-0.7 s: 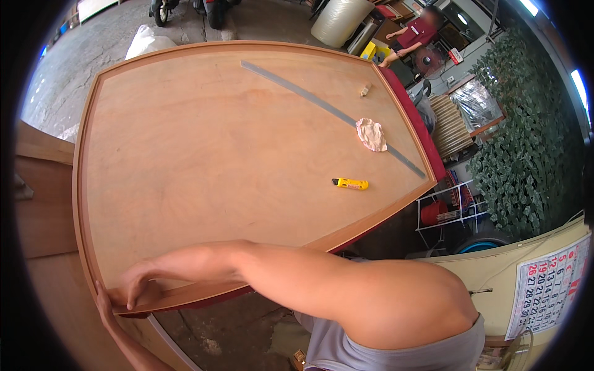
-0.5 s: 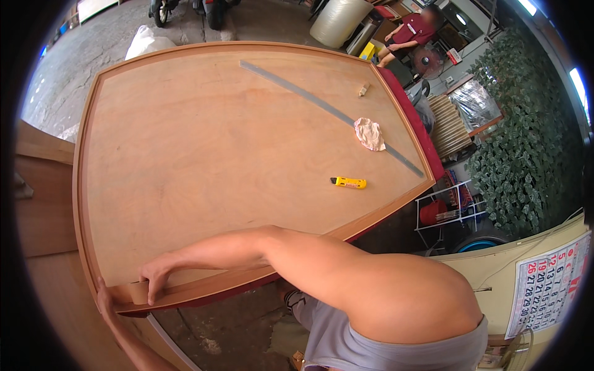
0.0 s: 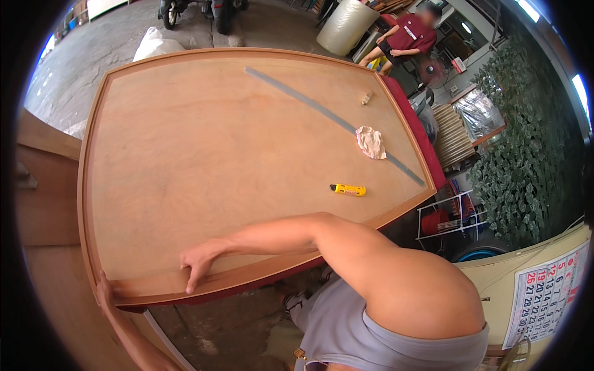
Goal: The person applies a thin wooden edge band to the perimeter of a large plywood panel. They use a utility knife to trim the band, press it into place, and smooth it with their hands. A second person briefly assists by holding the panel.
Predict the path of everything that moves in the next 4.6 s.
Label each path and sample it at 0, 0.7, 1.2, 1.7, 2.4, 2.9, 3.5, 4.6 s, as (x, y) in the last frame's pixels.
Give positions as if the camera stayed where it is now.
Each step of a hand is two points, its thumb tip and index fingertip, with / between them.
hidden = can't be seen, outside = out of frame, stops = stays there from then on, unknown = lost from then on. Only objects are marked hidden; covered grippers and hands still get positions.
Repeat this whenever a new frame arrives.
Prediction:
roll of brown tape: (187, 276) (255, 259) (309, 238) (318, 233) (333, 232) (331, 230) (334, 229) (328, 231)
left hand: (101, 269)/(101, 278) (99, 273)/(101, 281) (99, 275)/(98, 285) (123, 295)/(119, 306) (121, 277)/(115, 292) (116, 268)/(109, 286) (105, 259)/(97, 284) (121, 255)/(109, 282)
right hand: (189, 292)/(191, 279) (259, 273)/(260, 258) (314, 247)/(314, 237) (319, 237)/(313, 240) (308, 235)/(321, 240) (299, 233)/(321, 239) (300, 230)/(321, 238) (290, 233)/(316, 242)

